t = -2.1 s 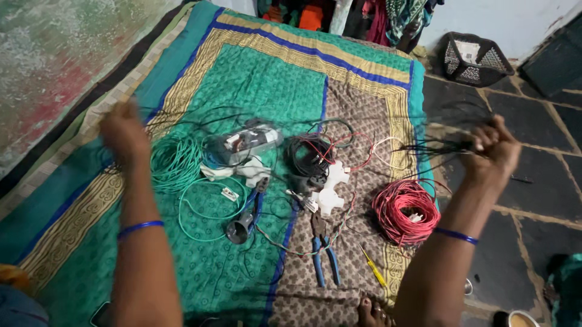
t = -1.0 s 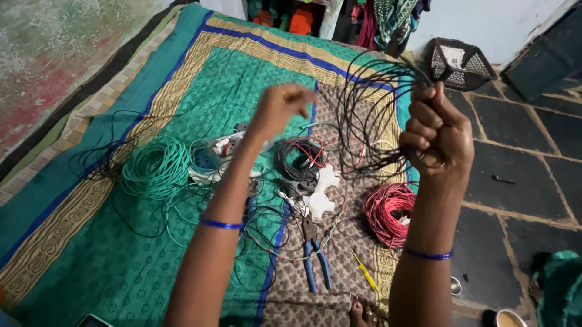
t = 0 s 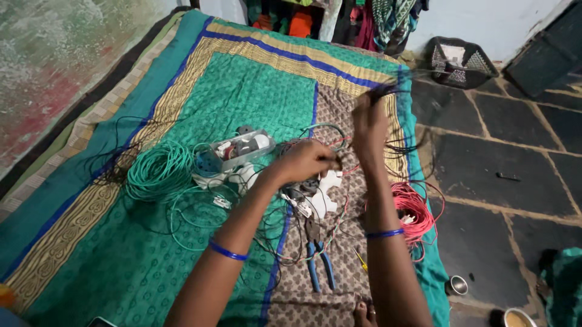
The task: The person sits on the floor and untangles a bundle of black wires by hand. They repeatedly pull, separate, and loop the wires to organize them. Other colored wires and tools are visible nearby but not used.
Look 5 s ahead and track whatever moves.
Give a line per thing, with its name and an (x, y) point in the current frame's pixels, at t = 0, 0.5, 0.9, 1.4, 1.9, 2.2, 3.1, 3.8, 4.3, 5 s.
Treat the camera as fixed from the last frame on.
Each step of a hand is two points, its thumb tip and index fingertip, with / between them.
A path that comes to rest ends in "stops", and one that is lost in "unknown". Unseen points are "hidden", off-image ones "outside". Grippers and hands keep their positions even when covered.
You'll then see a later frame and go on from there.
bundle of thin black wire: (389, 123) (317, 151) (370, 116) (471, 133) (413, 120) (381, 115) (441, 126) (319, 141) (457, 104) (370, 103)
left hand: (333, 167)/(332, 168) (311, 115)/(310, 118) (288, 148)/(291, 141) (140, 99)/(138, 97) (290, 117)/(289, 115) (343, 91)/(350, 99) (344, 178)/(333, 177) (310, 108)/(307, 104) (254, 143)/(254, 138) (326, 137)/(323, 132)
right hand: (362, 97)/(360, 100) (335, 122)/(334, 140) (409, 87)/(401, 96) (555, 123)/(545, 133) (478, 87)/(467, 104) (440, 84)/(423, 109) (452, 89)/(433, 91) (343, 110)/(336, 127) (546, 90)/(539, 103) (330, 108)/(332, 117)

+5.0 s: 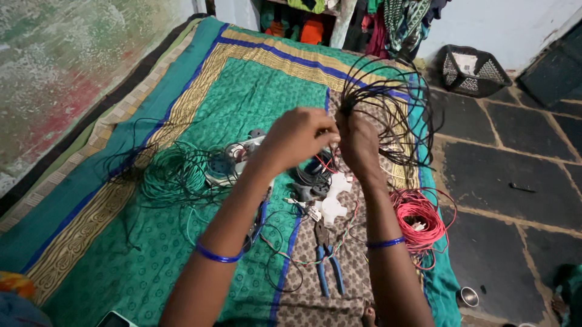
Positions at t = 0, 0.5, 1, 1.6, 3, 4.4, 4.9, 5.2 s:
bundle of thin black wire: (382, 109) (423, 121) (410, 131) (487, 123) (395, 121) (441, 121) (404, 122) (371, 139)
left hand: (338, 141)/(335, 136) (290, 186)/(296, 181) (336, 109)/(336, 110) (359, 214)/(357, 208) (288, 118)/(288, 119) (255, 134)/(255, 114) (325, 78)/(333, 87) (330, 82)/(333, 91)
right hand: (341, 113)/(344, 122) (489, 87)/(484, 89) (479, 108)/(482, 101) (473, 92)/(452, 103) (463, 84)/(458, 94) (530, 94)/(516, 109) (473, 91)/(471, 102) (442, 101)/(446, 130)

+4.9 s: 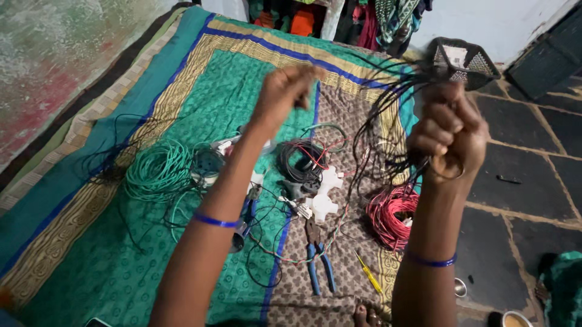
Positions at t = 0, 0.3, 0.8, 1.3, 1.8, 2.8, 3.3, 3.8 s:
bundle of thin black wire: (396, 118) (363, 136) (417, 117) (340, 121) (329, 137) (455, 140) (368, 112) (422, 121)
left hand: (314, 73)/(323, 82) (320, 77)/(323, 86) (344, 198)/(347, 187) (323, 129)/(335, 120) (310, 132)/(297, 114) (62, 105)/(70, 108) (290, 137)/(295, 127) (289, 151)/(286, 147)
right hand: (464, 87)/(463, 98) (435, 97)/(439, 127) (496, 90)/(459, 93) (336, 114)/(331, 120) (358, 95)/(351, 113) (523, 124)/(518, 133) (435, 70)/(424, 79) (473, 78)/(454, 102)

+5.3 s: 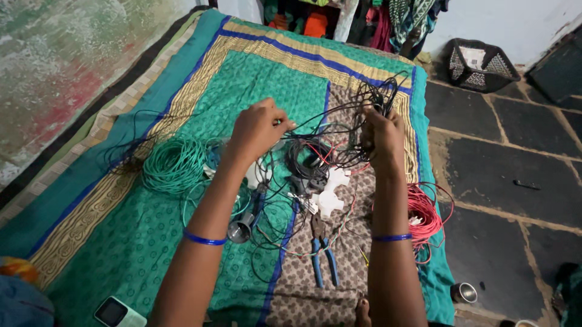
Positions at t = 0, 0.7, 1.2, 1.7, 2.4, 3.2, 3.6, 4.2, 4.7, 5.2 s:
bundle of thin black wire: (368, 114) (378, 132) (403, 152) (367, 136) (378, 130) (380, 120) (391, 117) (439, 138) (382, 128) (394, 121)
left hand: (297, 130)/(283, 127) (215, 90)/(225, 102) (52, 109)/(61, 123) (270, 127)/(266, 114) (318, 148)/(319, 137) (325, 161)/(310, 140) (300, 151)/(293, 124) (163, 125)/(163, 127) (247, 148)/(239, 122) (311, 137)/(310, 139)
right hand: (367, 110)/(371, 120) (388, 115)/(392, 126) (441, 127)/(437, 132) (388, 114)/(394, 125) (407, 104)/(405, 105) (413, 91)/(407, 100) (433, 94)/(431, 94) (507, 121)/(504, 122) (415, 96)/(412, 94) (402, 102)/(394, 100)

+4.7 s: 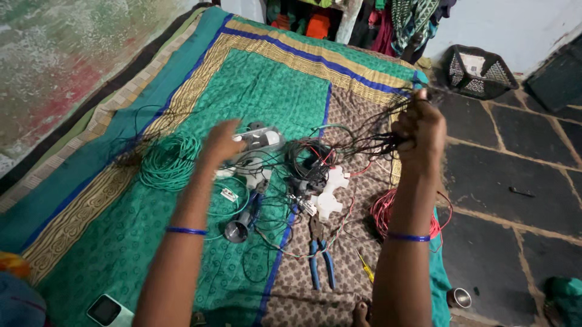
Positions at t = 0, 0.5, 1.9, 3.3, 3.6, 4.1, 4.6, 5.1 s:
bundle of thin black wire: (384, 129) (397, 122) (379, 123) (349, 116) (314, 145) (345, 135) (345, 128) (355, 123)
left hand: (247, 144)/(240, 117) (312, 135)/(311, 137) (348, 129)/(347, 135) (310, 124)/(330, 107) (309, 110)/(317, 95) (289, 133)/(296, 124) (268, 94)/(266, 95) (269, 84)/(267, 78)
right hand: (420, 98)/(417, 96) (408, 103)/(399, 101) (413, 99)/(409, 102) (325, 116)/(321, 124) (328, 116)/(320, 131) (371, 98)/(364, 110) (378, 98)/(372, 108) (392, 90)/(382, 100)

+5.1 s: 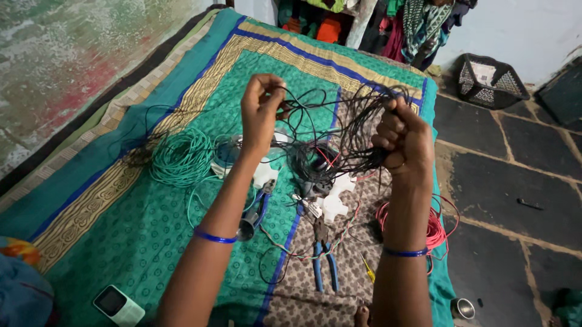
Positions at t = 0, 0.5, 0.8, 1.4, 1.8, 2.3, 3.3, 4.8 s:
bundle of thin black wire: (366, 129) (356, 111) (361, 114) (376, 110) (380, 100) (386, 104) (381, 107) (323, 113)
left hand: (282, 89)/(280, 82) (303, 85)/(308, 91) (314, 88)/(321, 92) (327, 73)/(308, 83) (305, 48)/(302, 58) (334, 96)/(319, 71) (318, 103)/(325, 98) (310, 116)/(301, 92)
right hand: (404, 98)/(393, 108) (338, 111)/(347, 127) (350, 111)/(357, 122) (398, 96)/(378, 113) (362, 101)/(362, 116) (343, 102)/(345, 111) (343, 108)/(341, 105) (310, 133)/(316, 112)

